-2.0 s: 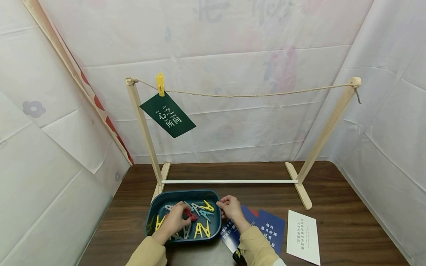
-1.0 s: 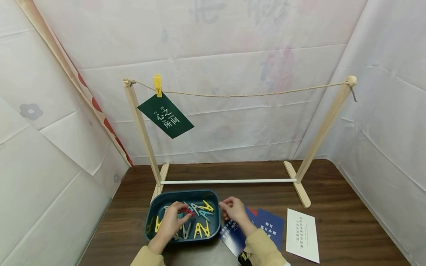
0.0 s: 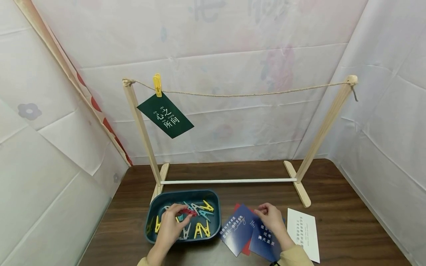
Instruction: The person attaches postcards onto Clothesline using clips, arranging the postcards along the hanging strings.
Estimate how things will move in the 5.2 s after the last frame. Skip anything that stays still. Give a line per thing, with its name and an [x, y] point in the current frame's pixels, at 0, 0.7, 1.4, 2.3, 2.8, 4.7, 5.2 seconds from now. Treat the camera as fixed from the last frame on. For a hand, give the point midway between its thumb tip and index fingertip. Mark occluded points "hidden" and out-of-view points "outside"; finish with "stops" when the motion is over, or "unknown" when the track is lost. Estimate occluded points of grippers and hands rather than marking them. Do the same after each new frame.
right hand: [253, 211] [284, 219] [304, 227] [306, 238] [306, 240] unknown

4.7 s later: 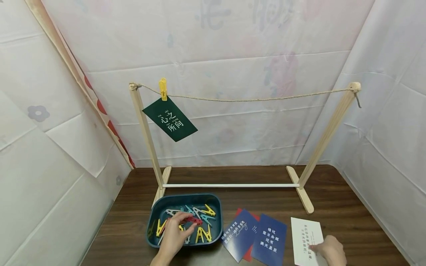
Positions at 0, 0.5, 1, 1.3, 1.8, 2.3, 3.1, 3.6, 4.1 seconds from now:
red clothespin: [195, 220] [197, 219] [198, 216] [199, 212] [201, 206] [204, 200] [202, 190] [201, 180] [200, 168]
white postcard with dark text: hidden hidden [309, 236] [300, 226] [288, 213] [277, 207] [254, 197] [245, 189] [238, 177]
left hand: [190, 222] [191, 221] [193, 217] [195, 215] [197, 208] [199, 202] [198, 191] [197, 181] [197, 169]

